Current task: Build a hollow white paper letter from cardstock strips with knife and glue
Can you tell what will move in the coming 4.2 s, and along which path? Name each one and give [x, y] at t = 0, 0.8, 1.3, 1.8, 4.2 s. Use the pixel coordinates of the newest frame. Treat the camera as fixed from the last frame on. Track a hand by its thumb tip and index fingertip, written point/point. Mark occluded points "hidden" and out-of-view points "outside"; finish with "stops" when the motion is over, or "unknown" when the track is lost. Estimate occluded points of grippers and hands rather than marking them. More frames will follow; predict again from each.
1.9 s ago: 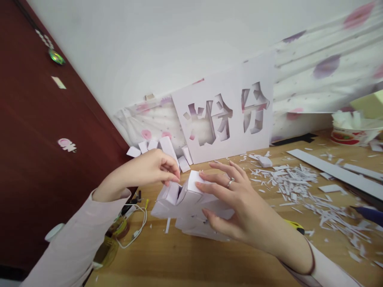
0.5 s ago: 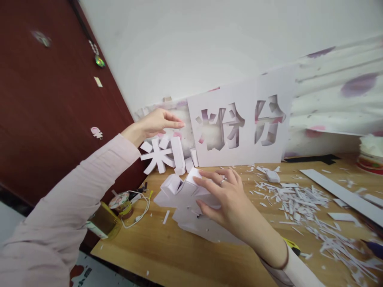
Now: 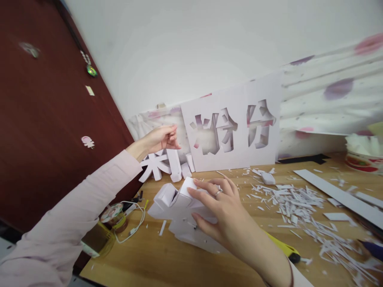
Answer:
left hand: [181, 126]/[175, 135] [219, 134]/[218, 135] [216, 143]/[209, 133] [154, 176]/[171, 167] unknown
right hand: [197, 208]/[187, 193] [190, 216]/[186, 195] [192, 215]/[187, 193] [200, 215]/[185, 193] unknown

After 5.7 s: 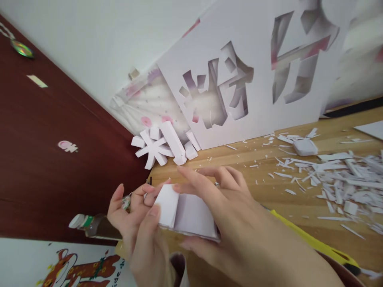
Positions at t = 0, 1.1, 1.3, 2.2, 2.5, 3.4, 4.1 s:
hollow white paper letter: [189, 215] [198, 215] [205, 211] [199, 219] [191, 214] stops
right hand: [182, 231]/[176, 178] [184, 200]/[186, 203] [180, 188]/[190, 197] [165, 164]/[172, 156] [164, 160]/[173, 163] [160, 152]/[172, 159] [167, 159]/[174, 163]

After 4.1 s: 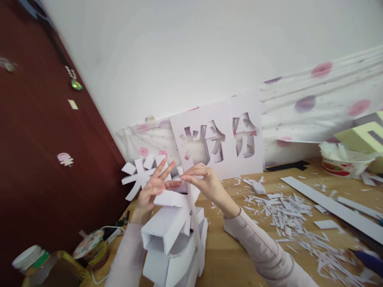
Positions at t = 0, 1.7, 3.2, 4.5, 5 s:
left hand: [165, 190]/[166, 158] [150, 184]/[149, 192] unknown

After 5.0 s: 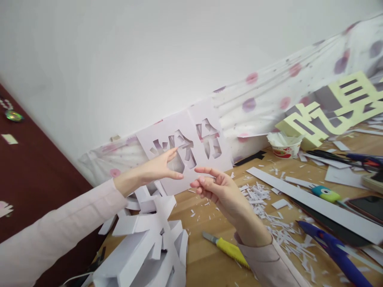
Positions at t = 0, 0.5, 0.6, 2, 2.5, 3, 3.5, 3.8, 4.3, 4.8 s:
hollow white paper letter: [147, 243] [147, 243] [147, 243] [147, 243] [147, 243] [147, 243] [150, 257] [152, 259] [148, 263] [144, 267]
left hand: [183, 172]/[182, 153] [195, 175]/[193, 172] [204, 181]/[204, 179] [179, 134]/[177, 141] [142, 166]/[148, 168] [108, 203]/[127, 201] [118, 214]/[128, 214] [125, 220]/[128, 217] [123, 224]/[127, 217] [123, 225]/[129, 213]
right hand: [197, 177]/[196, 171] [206, 171]/[209, 173] [204, 169]/[204, 172] unknown

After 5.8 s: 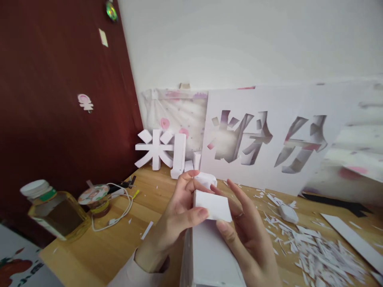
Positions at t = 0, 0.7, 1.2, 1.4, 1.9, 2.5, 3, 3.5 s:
hollow white paper letter: [209, 243] [204, 231] [199, 235] [194, 236] [180, 236] [184, 236] [183, 233] [182, 232]
left hand: [207, 210]/[200, 175] [181, 211]/[186, 207] [178, 208]/[184, 205] [178, 205]/[183, 205] [172, 198]/[172, 199] [181, 202]/[181, 202] [183, 204]/[173, 202] [173, 204]/[169, 202]
right hand: [219, 218]/[228, 184] [203, 219]/[217, 182] [210, 242]/[218, 181] [214, 228]/[218, 187] [233, 199]/[228, 206] [275, 194]/[267, 212] [274, 194]/[268, 213] [261, 188]/[255, 188]

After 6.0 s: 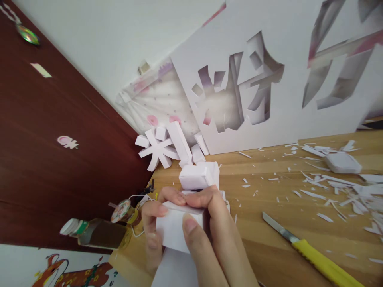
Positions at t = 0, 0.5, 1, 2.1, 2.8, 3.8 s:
hollow white paper letter: [183, 235] [178, 230] [183, 227] [193, 238] [191, 248] [186, 238]
right hand: [169, 227]/[181, 216] [177, 222]/[186, 210] [185, 216]/[186, 204] [208, 192]/[205, 192] [197, 190]/[200, 195] [180, 224]/[183, 203]

